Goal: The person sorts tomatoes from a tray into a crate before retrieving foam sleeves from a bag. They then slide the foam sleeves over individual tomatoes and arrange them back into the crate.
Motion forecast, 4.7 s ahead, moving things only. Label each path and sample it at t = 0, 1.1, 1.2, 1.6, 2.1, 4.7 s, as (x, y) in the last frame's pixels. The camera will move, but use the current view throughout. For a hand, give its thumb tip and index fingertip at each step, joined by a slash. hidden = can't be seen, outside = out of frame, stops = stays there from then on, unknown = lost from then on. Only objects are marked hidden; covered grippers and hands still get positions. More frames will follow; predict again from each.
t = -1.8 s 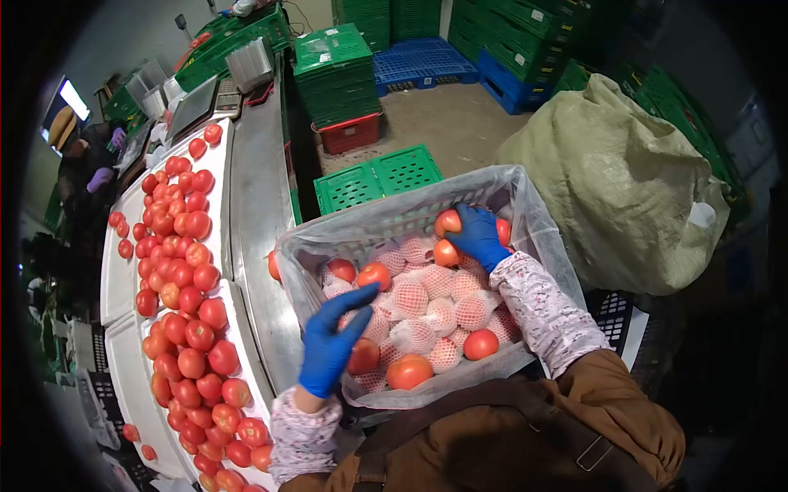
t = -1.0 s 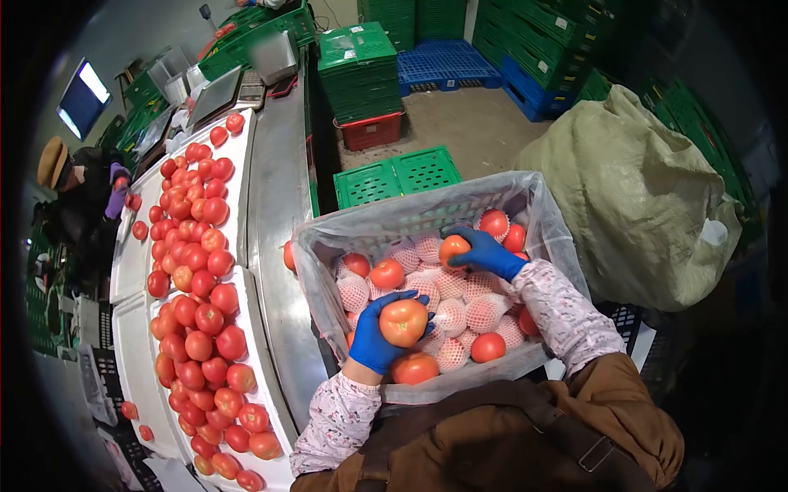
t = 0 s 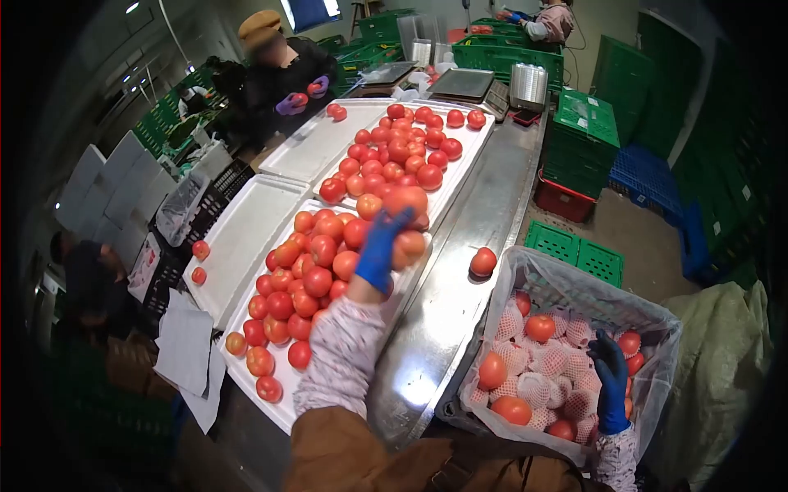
red tomato: (634, 363) hidden hidden (540, 370) (542, 365) (523, 344)
red tomato: hidden (617, 386) (617, 386) (624, 386) (622, 375) outside
left hand: (408, 216)/(409, 216) (586, 360)/(597, 350) (586, 370)/(594, 365) (574, 345)/(587, 362) (566, 343)/(577, 347) (556, 337)/(565, 347)
right hand: (598, 364)/(603, 335) (628, 360)/(634, 354) (629, 365)/(637, 359) (625, 371)/(629, 364) (613, 394)/(623, 363) outside

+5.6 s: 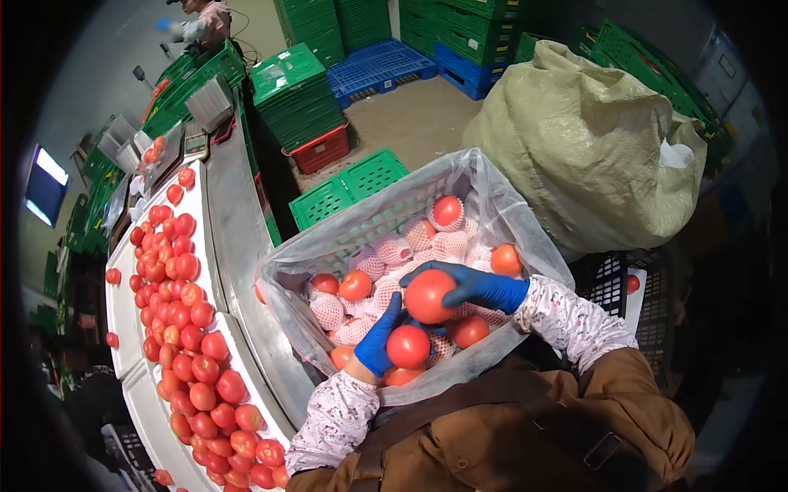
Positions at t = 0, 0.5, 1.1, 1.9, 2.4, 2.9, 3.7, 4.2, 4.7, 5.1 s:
red tomato: (408, 347) (400, 348) (381, 327) (376, 323) (375, 329) (371, 333) (318, 451) (216, 450) (178, 443) (180, 446)
large red tomato: (431, 296) (417, 293) (518, 274) hidden hidden hidden hidden hidden hidden hidden
large orange tomato: (505, 260) (505, 260) (505, 260) (472, 266) (438, 271) (448, 273) (312, 379) outside (175, 418) (179, 401)
left hand: (390, 294)/(425, 299) (389, 294)/(420, 292) (375, 298)/(398, 297) (391, 319)/(387, 303) (366, 304)/(376, 294) (364, 300)/(379, 297) (287, 406)/(313, 376) outside (179, 416)/(174, 420) (180, 408)/(168, 388)
right hand: (447, 304)/(410, 280) (425, 323)/(399, 275) (540, 271)/(499, 260) (503, 270)/(491, 260) (431, 289)/(414, 278) (448, 258)/(433, 265) (350, 392)/(305, 352) (393, 294)/(376, 282) (380, 307)/(364, 296) (359, 331)/(334, 307)

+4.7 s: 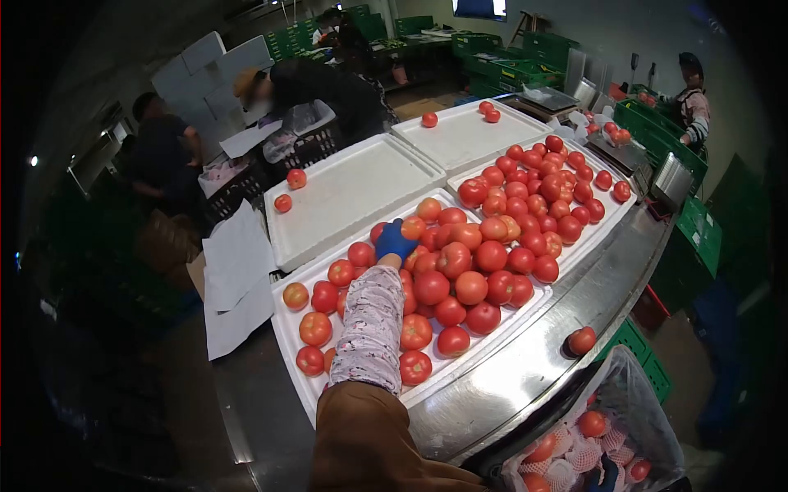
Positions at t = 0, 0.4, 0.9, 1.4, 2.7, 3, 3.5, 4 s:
large orange tomato: (411, 230) (542, 321) (621, 478) outside outside outside hidden hidden
left hand: (417, 238)/(405, 227) (558, 344)/(559, 310) (621, 458)/(633, 448) (623, 489)/(636, 478) outside outside outside outside
right hand: (603, 467)/(614, 454) (598, 466)/(614, 440) (601, 490)/(647, 467) outside/(647, 484) outside outside unknown

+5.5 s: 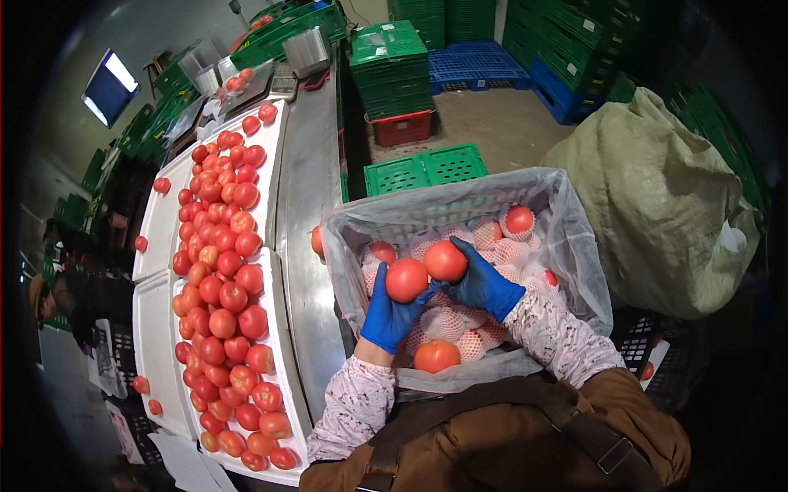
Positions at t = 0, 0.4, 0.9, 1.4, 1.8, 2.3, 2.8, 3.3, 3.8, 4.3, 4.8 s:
red tomato: (406, 280) (413, 305) (280, 419) hidden hidden hidden hidden hidden hidden hidden hidden
red tomato: (446, 261) (448, 255) (237, 399) hidden hidden hidden hidden hidden hidden hidden hidden
red tomato: (318, 241) (318, 241) (318, 241) (318, 241) (286, 245) (241, 251) (180, 356) hidden hidden hidden hidden
orange-red tomato: hidden hidden hidden hidden hidden hidden hidden hidden hidden (470, 234) (480, 248)
left hand: (380, 265)/(410, 265) (424, 291)/(432, 282) (240, 412)/(239, 381) (213, 399)/(195, 397) (329, 245)/(327, 224) (249, 247)/(224, 245) (186, 349)/(181, 351) (428, 267)/(424, 249) (410, 261)/(412, 254) (430, 265)/(424, 251) (403, 255)/(393, 242)
right hand: (443, 267)/(434, 250) (464, 244)/(446, 244) (374, 317)/(356, 301) (425, 282)/(414, 274) (458, 298)/(446, 291) (468, 294)/(459, 289) (464, 315)/(455, 300) (446, 291)/(438, 262) (441, 273)/(434, 262) (478, 217)/(480, 211) (443, 323)/(430, 297)

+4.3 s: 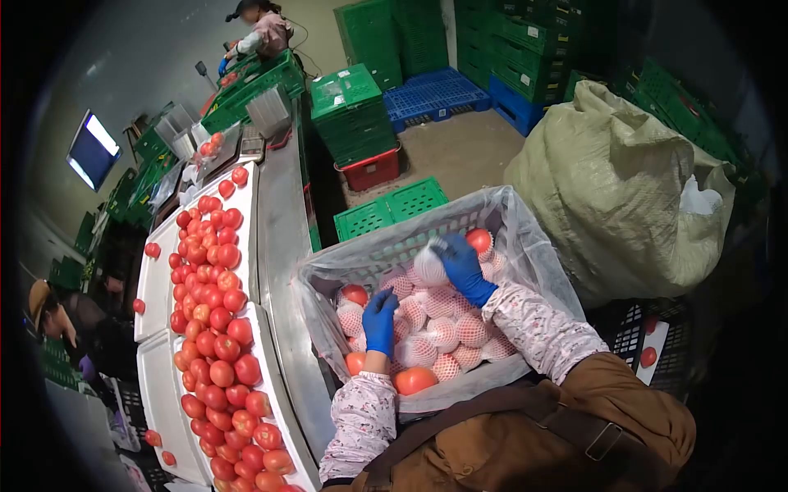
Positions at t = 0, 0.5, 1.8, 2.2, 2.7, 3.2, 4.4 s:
orange-red tomato: (432, 264) (444, 277) stops
small red tomato: hidden (409, 346) (414, 324) stops
left hand: (394, 300)/(389, 288) (365, 294)/(355, 283) (362, 295)/(347, 284) (387, 297)/(372, 275) (384, 295)/(370, 283) (365, 299)/(361, 286) (369, 299)/(359, 283)
right hand: (427, 249)/(430, 242) (411, 350)/(397, 328) (418, 305)/(418, 303) (421, 251)/(420, 248) (439, 348)/(434, 344) (426, 258)/(429, 246) (479, 294)/(468, 275)

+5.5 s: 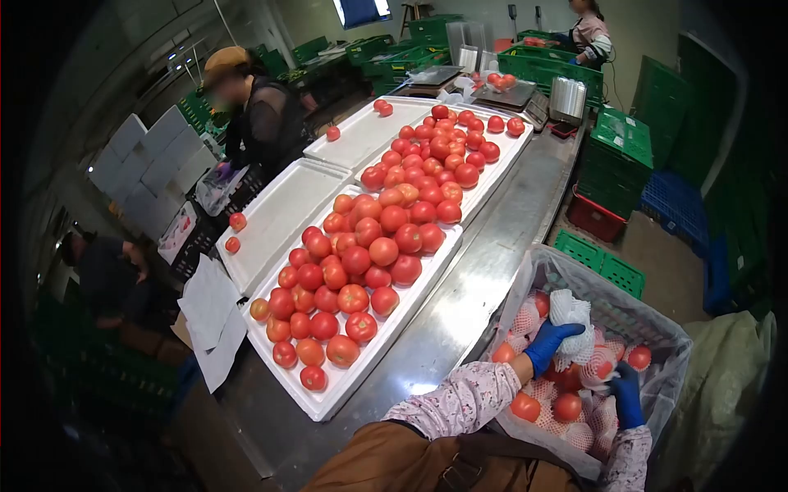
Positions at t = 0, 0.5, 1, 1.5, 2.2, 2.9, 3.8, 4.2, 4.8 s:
white foam net sleeves: (570, 326) (572, 323) (563, 311) (561, 315) (578, 332) (586, 355) (585, 376) (583, 329) (587, 344)
red tomato with foam sleeve: (638, 357) (638, 357) (638, 357) (638, 357) (638, 357) (638, 357) (607, 323) (621, 354) hidden
left hand: (578, 327)/(579, 316) (577, 325)/(578, 312) (570, 315)/(570, 307) (567, 321)/(566, 305) (581, 336)/(583, 319) (586, 361)/(596, 345) (582, 390)/(597, 358) (583, 337)/(590, 319) (582, 344)/(589, 333)
right hand: (611, 379)/(611, 376) (620, 350)/(620, 346) (607, 343)/(606, 335) (611, 338)/(611, 327) (618, 387)/(626, 368) (603, 361)/(601, 346) (606, 356)/(600, 348) (621, 372)/(628, 365) (614, 328)/(612, 316)

